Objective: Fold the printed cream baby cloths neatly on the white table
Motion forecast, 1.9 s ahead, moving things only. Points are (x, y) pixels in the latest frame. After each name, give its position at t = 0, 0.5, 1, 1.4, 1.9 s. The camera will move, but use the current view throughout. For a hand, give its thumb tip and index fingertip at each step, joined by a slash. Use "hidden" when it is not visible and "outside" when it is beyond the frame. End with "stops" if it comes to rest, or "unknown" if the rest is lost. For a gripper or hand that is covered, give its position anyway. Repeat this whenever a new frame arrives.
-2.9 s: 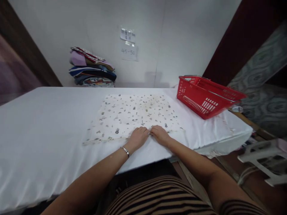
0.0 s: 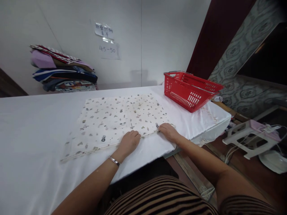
right hand: (160, 131)/(158, 131) (173, 128)/(168, 126) (172, 123)/(176, 128) (173, 123)/(175, 123) (172, 124)/(170, 122)

